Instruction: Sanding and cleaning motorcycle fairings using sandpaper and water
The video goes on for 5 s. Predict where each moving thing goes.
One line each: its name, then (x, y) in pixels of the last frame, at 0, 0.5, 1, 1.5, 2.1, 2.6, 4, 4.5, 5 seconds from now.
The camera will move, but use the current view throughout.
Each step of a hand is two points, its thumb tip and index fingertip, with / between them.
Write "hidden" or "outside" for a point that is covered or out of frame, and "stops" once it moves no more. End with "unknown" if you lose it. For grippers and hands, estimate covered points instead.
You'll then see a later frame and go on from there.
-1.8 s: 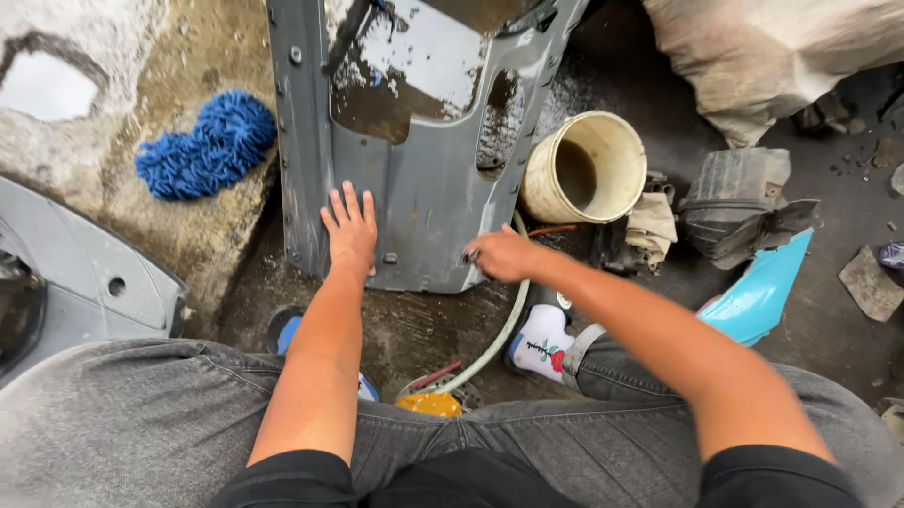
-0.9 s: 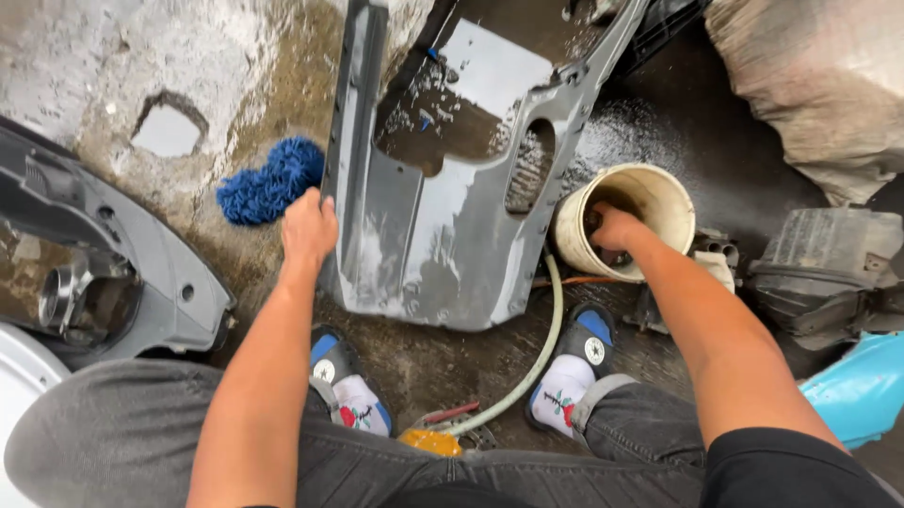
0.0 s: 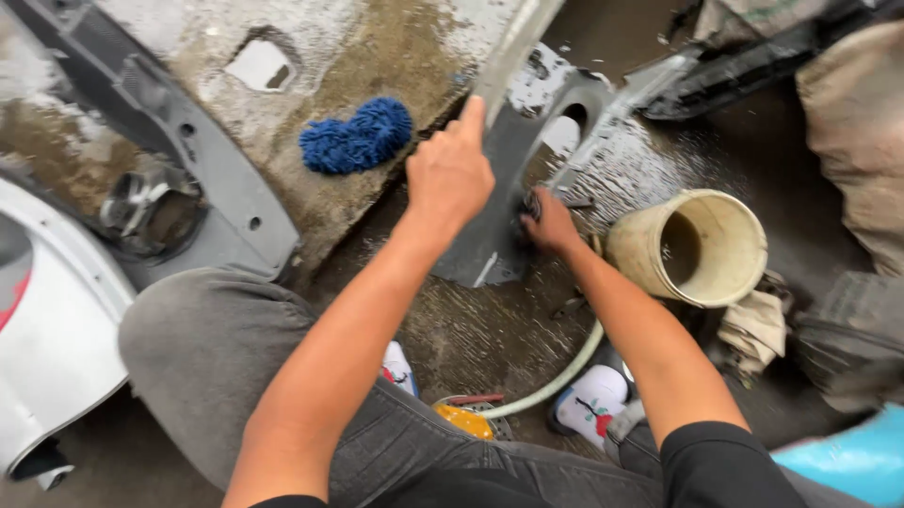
grey plastic motorcycle fairing: (501, 162) (509, 149) (510, 160) (519, 165) (511, 165) (464, 165) (445, 165) (391, 40) (361, 87)
crumpled purple-grey sandpaper: (533, 206) (501, 223) (498, 236) (491, 247) (565, 182) (584, 155) (616, 182) (733, 225) (647, 257)
left hand: (469, 152)/(470, 99) (478, 146)/(493, 100) (473, 152)/(486, 104) (474, 158)/(492, 113) (428, 154)/(443, 106) (380, 151)/(374, 123) (503, 118)/(470, 96) outside (451, 102)/(426, 75)
right hand: (526, 220)/(535, 188) (507, 252)/(498, 223) (507, 256)/(493, 237) (507, 267)/(481, 255) (563, 210)/(563, 175) (570, 163)/(593, 156) (613, 182)/(613, 174) (737, 241)/(725, 219) (652, 264)/(652, 251)

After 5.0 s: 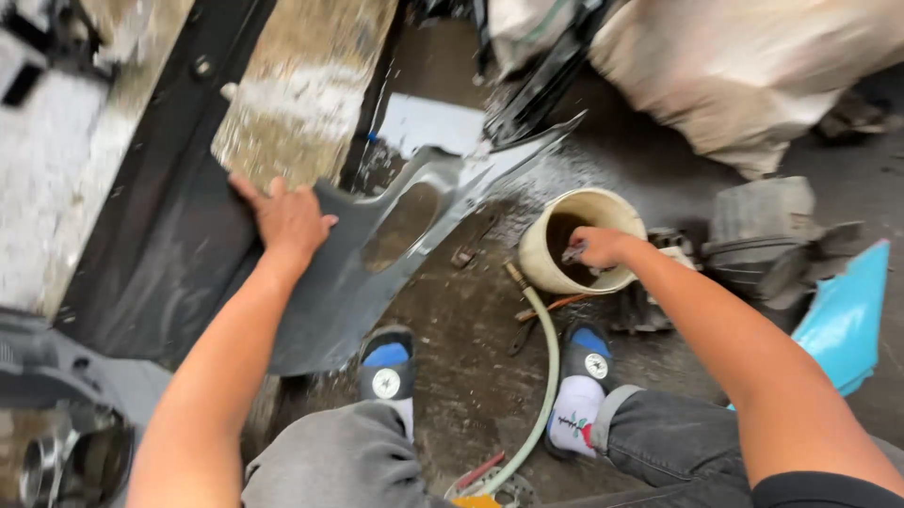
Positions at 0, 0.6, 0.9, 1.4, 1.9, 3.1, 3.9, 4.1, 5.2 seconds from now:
grey plastic motorcycle fairing: (240, 247) (258, 267) (258, 269) (264, 269) (260, 266) (261, 274) (265, 278) stops
crumpled purple-grey sandpaper: (573, 253) (603, 232) (417, 272) (366, 300) (399, 296) (444, 241) (459, 209) (455, 192) (381, 220)
left hand: (334, 216)/(297, 205) (345, 237)/(315, 230) (342, 238)/(306, 230) (339, 251)/(309, 228) (340, 250)/(309, 226) (341, 250)/(308, 229) (343, 262)/(313, 230) stops
right hand: (581, 258)/(574, 245) (609, 235)/(604, 231) (428, 275)/(416, 269) (373, 299)/(365, 298) (407, 293)/(396, 295) (456, 236)/(447, 237) (463, 212)/(461, 208) (459, 195)/(457, 191) (385, 222)/(380, 221)

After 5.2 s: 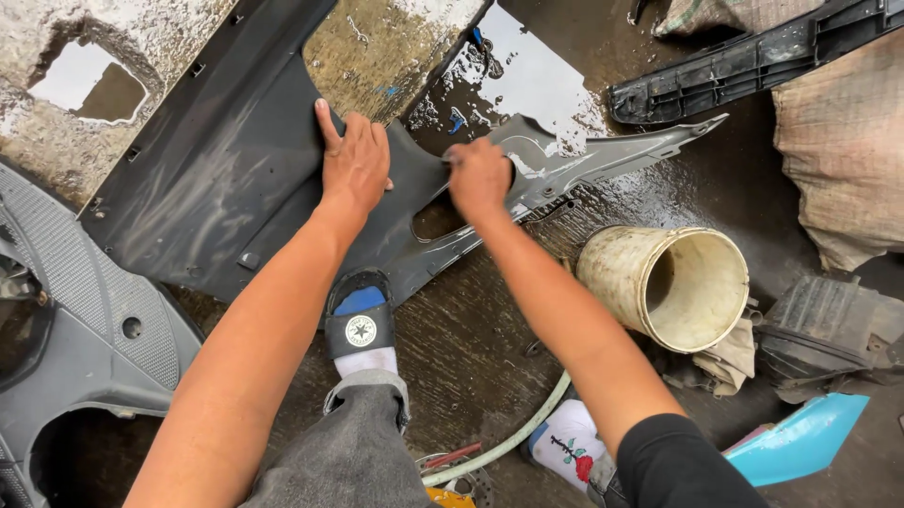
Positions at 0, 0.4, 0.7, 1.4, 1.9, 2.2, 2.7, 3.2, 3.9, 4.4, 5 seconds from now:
crumpled purple-grey sandpaper: (452, 158) (501, 136) (500, 132) (497, 148) (506, 136) (509, 137) (527, 137) (525, 143) (521, 193) (716, 225) (633, 267)
right hand: (456, 162)/(451, 158) (500, 139)/(502, 135) (493, 129)/(505, 119) (501, 137)/(494, 142) (508, 129)/(511, 128) (512, 145)/(511, 128) (528, 146)/(526, 144) (524, 137)/(523, 131) (525, 193)/(527, 194) (701, 187)/(678, 210) (621, 283)/(637, 235)

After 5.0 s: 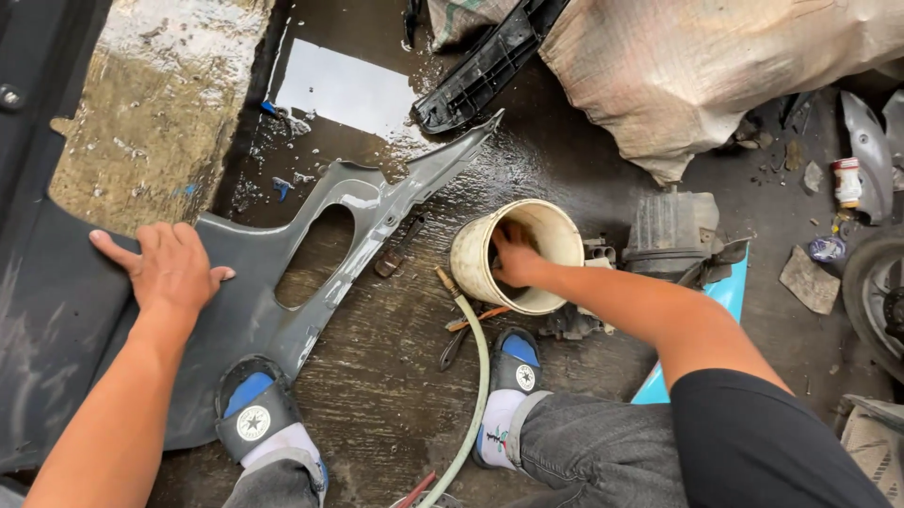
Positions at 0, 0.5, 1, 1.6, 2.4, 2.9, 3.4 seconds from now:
grey plastic motorcycle fairing: (113, 317) (102, 326) (107, 336) (103, 327) (106, 323) (110, 320) (103, 317)
crumpled purple-grey sandpaper: (500, 254) (524, 218) (437, 179) (389, 196) (397, 198) (375, 240) (416, 182)
left hand: (228, 267)/(179, 247) (221, 276)/(175, 258) (224, 294)/(180, 261) (221, 284)/(179, 253) (221, 280)/(178, 253) (225, 280)/(181, 249) (219, 275)/(177, 246)
right hand: (496, 273)/(491, 225) (524, 234)/(511, 224) (442, 192)/(439, 176) (390, 203)/(384, 198) (405, 203)/(396, 201) (387, 239)/(370, 244) (421, 183)/(426, 180)

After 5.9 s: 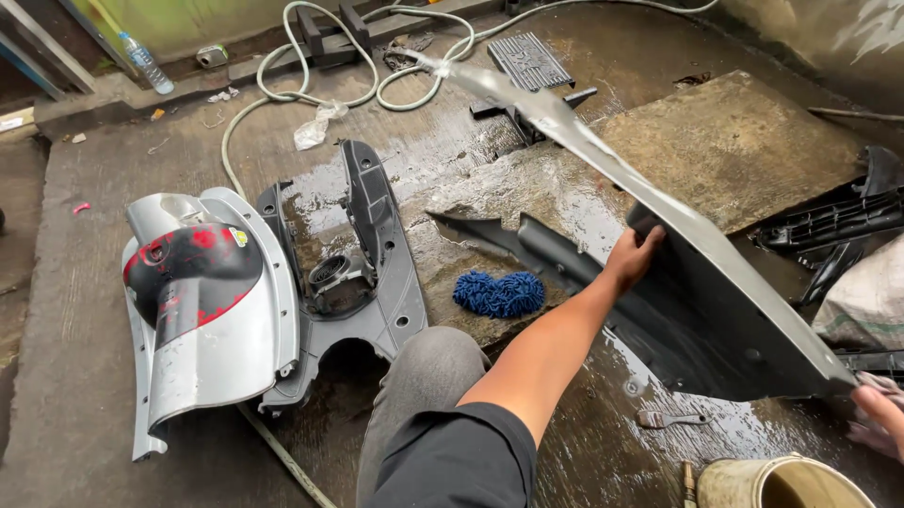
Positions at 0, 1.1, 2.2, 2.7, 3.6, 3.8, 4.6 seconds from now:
grey plastic motorcycle fairing: (713, 310) (689, 341) (681, 312) (721, 307) (658, 318) (643, 304) (648, 312)
crumpled purple-grey sandpaper: (876, 412) (795, 382) (805, 369) (864, 400) (579, 396) (579, 394) outside
left hand: (660, 231)/(659, 232) (618, 349)/(607, 325) (584, 150)/(585, 151) (654, 169)/(653, 169) (598, 223)/(624, 202) (492, 373)/(524, 333) (479, 377)/(512, 345)
right hand: (866, 395)/(862, 377) (785, 377)/(784, 359) (797, 361)/(803, 346) (869, 391)/(867, 386) (577, 402)/(581, 396) (575, 398)/(580, 395) outside

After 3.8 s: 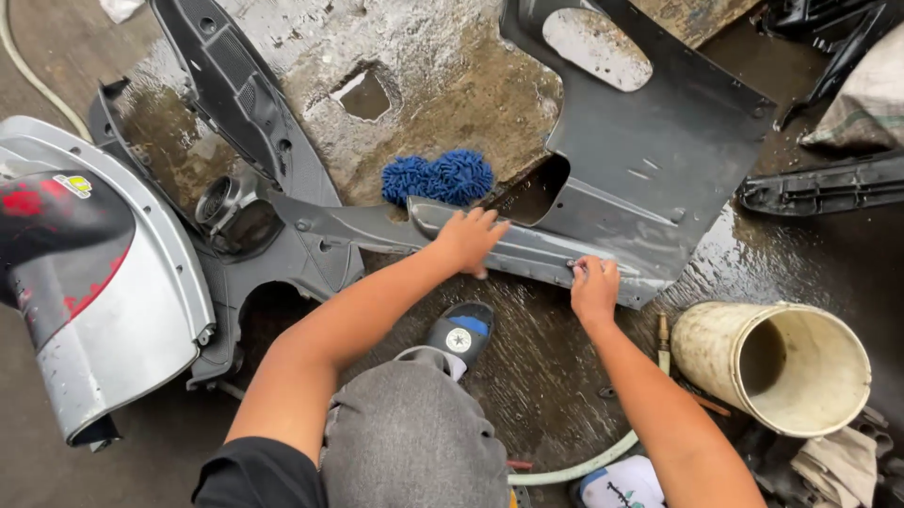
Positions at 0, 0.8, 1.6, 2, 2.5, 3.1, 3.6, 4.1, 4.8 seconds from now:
crumpled purple-grey sandpaper: (578, 265) (839, 360) (811, 368) (809, 260) (567, 211) (573, 182) (648, 214) (616, 229) (621, 231)
right hand: (574, 269)/(579, 266) (842, 378)/(808, 342) (817, 378)/(794, 356) (811, 285)/(795, 258) (556, 230)/(571, 203) (573, 189)/(584, 164) (636, 223)/(667, 203) (606, 240)/(625, 213) (614, 241)/(634, 214)

